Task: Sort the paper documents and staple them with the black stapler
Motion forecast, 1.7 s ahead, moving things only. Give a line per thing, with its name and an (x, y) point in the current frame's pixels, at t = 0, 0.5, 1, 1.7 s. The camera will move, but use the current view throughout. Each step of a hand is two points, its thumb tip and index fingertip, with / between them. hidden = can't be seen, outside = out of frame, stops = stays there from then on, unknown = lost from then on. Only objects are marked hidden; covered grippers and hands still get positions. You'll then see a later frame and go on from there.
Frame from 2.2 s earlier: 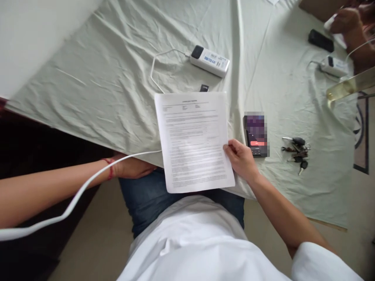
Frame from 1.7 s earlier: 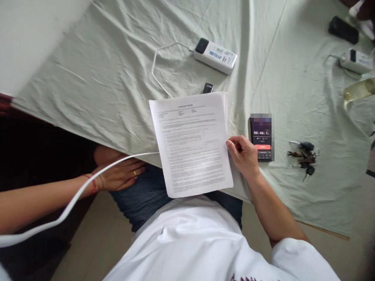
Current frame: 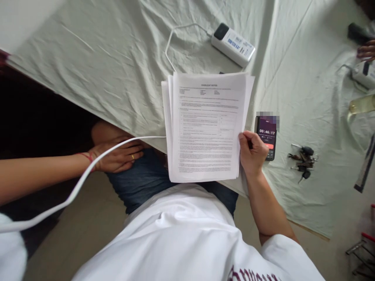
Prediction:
single printed sheet with stamp: (209, 127) (205, 129) (227, 111) (254, 92)
right hand: (242, 135)/(239, 135) (240, 136)/(238, 138) (253, 133)/(254, 134) (271, 136)/(266, 140)

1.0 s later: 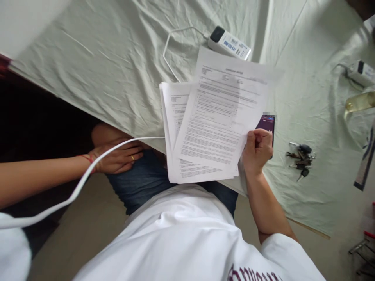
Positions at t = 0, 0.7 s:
single printed sheet with stamp: (224, 111) (250, 92)
right hand: (250, 132)/(251, 133) (266, 134)/(263, 138)

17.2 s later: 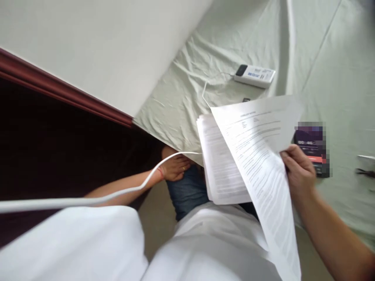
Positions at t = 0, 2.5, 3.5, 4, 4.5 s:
single printed sheet with stamp: (267, 164) (250, 173) (246, 172) stops
left hand: (184, 173)/(190, 166) (182, 173)/(190, 165) (189, 170)/(193, 169) (204, 162)/(200, 163) (206, 157)/(201, 154)
right hand: (279, 153)/(280, 151) (265, 157)/(262, 156) (260, 158)/(267, 162) (259, 159)/(267, 163) (259, 158)/(261, 159)

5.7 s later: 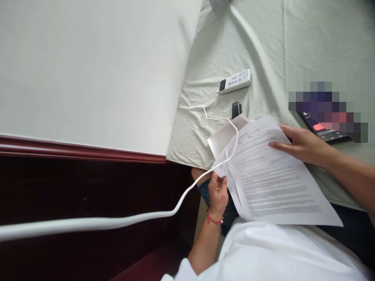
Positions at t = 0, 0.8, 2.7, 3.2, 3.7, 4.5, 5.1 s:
stack of printed paper documents: (249, 168) (245, 163) (259, 100) (281, 151) (272, 122) (266, 177) (274, 178)
single printed sheet with stamp: (275, 173) (268, 171) (253, 119) (274, 158) (266, 130) (264, 177) (271, 178)
left hand: (225, 176)/(225, 177) (216, 158)/(213, 157) (234, 155)/(227, 140) (239, 162)/(240, 154) (243, 171)/(248, 158) (236, 176)/(245, 180) (238, 173)/(248, 177)
right hand: (268, 143)/(267, 138) (272, 139)/(282, 142) (335, 127)/(348, 89) unknown

